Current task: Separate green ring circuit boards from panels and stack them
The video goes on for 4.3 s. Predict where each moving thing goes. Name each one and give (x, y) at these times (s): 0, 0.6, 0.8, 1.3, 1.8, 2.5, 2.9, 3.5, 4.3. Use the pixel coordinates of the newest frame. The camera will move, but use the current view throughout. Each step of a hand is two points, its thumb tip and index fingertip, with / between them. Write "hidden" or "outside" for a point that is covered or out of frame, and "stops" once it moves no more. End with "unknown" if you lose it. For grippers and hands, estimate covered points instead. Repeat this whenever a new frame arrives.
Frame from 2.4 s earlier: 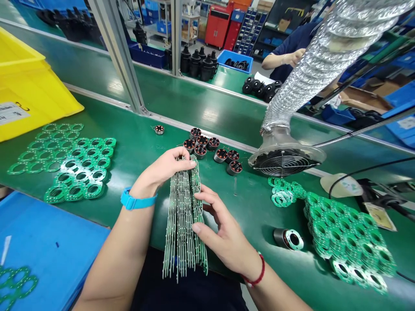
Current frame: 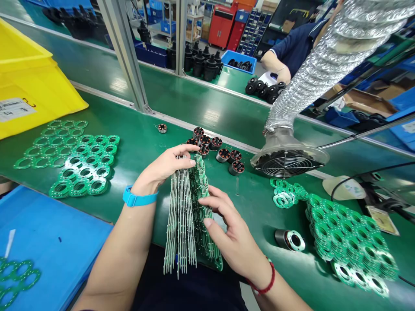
stack of green ring circuit board panels: (184, 214) (182, 215) (182, 215) (178, 216) (179, 217) (173, 218) (167, 226) (153, 236) (156, 235)
stack of green ring circuit board panels: hidden hidden hidden hidden hidden (203, 207) (211, 204) (215, 205) (215, 205)
left hand: (211, 163)/(214, 150) (212, 162)/(213, 150) (210, 162)/(212, 152) (209, 162)/(210, 152) (209, 161)/(210, 151) (205, 163)/(206, 158) (190, 165)/(190, 162) (176, 162)/(180, 164) (175, 161)/(183, 159)
right hand: (221, 217)/(212, 205) (207, 223)/(210, 212) (212, 222)/(210, 206) (205, 227)/(207, 214) (211, 223)/(209, 212) (228, 216)/(226, 190) (243, 204)/(239, 187) (171, 235)/(176, 196) (172, 239)/(177, 205)

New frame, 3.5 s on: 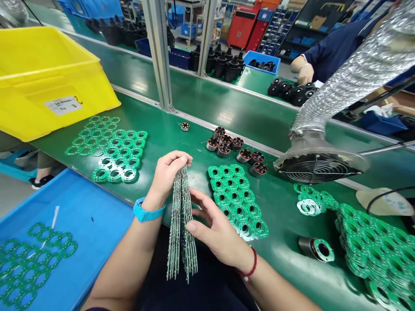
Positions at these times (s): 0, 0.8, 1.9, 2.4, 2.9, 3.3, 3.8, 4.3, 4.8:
stack of green ring circuit board panels: (182, 223) (186, 224) (190, 221) (177, 224) (181, 224) (188, 224) (188, 222) (190, 224) (195, 224)
left hand: (202, 158)/(205, 160) (201, 156)/(208, 156) (199, 158)/(205, 156) (182, 163)/(183, 164) (201, 163)/(205, 157) (200, 163)/(202, 160) (199, 161)/(202, 154) stops
right hand: (200, 223)/(201, 190) (198, 228)/(201, 198) (213, 221)/(207, 188) (199, 223)/(200, 186) (190, 226)/(199, 188) (203, 222)/(197, 206) (202, 224)/(199, 206) (188, 234)/(195, 207) (194, 233)/(193, 211)

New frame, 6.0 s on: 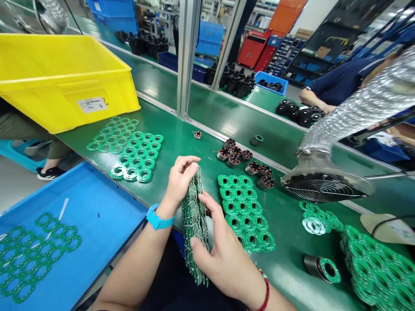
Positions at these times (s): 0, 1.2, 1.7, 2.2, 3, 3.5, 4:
stack of green ring circuit board panels: (195, 223) (248, 204) (237, 201) (245, 204) stops
pile of green ring circuit board panels: (138, 156) (138, 156) (138, 156) (138, 156) (138, 156) (144, 164) (165, 166)
thin green ring panel: (113, 135) (113, 135) (113, 135) (113, 135) (113, 135) (115, 140) (138, 152)
left hand: (210, 163)/(214, 160) (240, 200)/(224, 185) (240, 193)/(236, 185) unknown
right hand: (210, 237)/(211, 197) (264, 232)/(282, 210) (307, 248)/(323, 235) unknown

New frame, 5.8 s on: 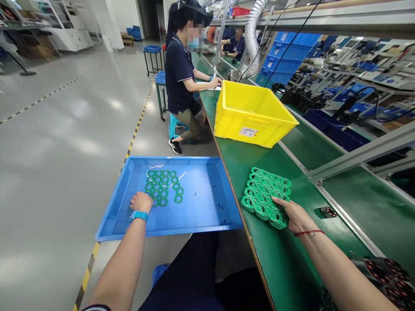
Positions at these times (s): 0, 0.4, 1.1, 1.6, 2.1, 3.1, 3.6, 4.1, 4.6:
pile of green ring circuit board panels: (267, 197) (264, 196) (262, 191) (272, 190) (259, 205) (267, 208) stops
single green ring panel: (157, 187) (166, 189) (205, 188) hidden hidden hidden hidden hidden hidden
left hand: (163, 196)/(154, 195) (172, 193)/(157, 194) (210, 189)/(205, 184) (278, 205)/(277, 201) (279, 177)/(276, 170) (278, 182)/(277, 175) stops
right hand: (283, 198)/(285, 193) (282, 197)/(282, 192) (283, 196)/(282, 190) (291, 193)/(293, 194) (270, 211)/(271, 204) (284, 216)/(278, 205) (286, 216)/(279, 201) (283, 215)/(285, 217) (276, 216)/(281, 213)

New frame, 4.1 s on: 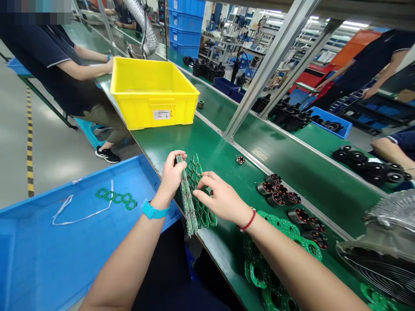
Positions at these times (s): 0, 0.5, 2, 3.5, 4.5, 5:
right hand: (208, 191)/(212, 191) (201, 197)/(208, 190) (204, 193)/(207, 182) (205, 196)/(204, 178) stops

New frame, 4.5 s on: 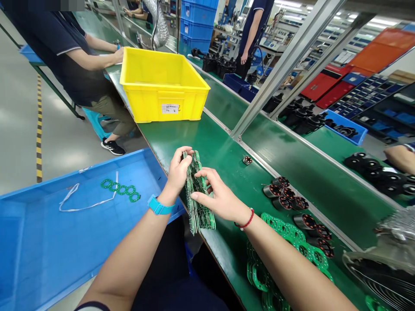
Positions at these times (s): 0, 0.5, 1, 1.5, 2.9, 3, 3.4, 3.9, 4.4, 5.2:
stack of green ring circuit board panels: (287, 255) (287, 255) (287, 255) (287, 255) (311, 254) (297, 252) (290, 253) stops
pile of green ring circuit board panels: (198, 192) (198, 192) (207, 190) (223, 173) (228, 165) stops
small bunch of green ring panels: hidden hidden (190, 194) (188, 193) hidden hidden (194, 186) (194, 185) (190, 187) (188, 187)
right hand: (206, 194)/(209, 178) (207, 194)/(208, 177) (226, 187)/(220, 167) (245, 176)/(248, 160) (258, 259)/(263, 226) (291, 281)/(293, 252) (283, 262)/(298, 230) (318, 271)/(328, 247) (338, 281)/(352, 259) (331, 263)/(338, 236)

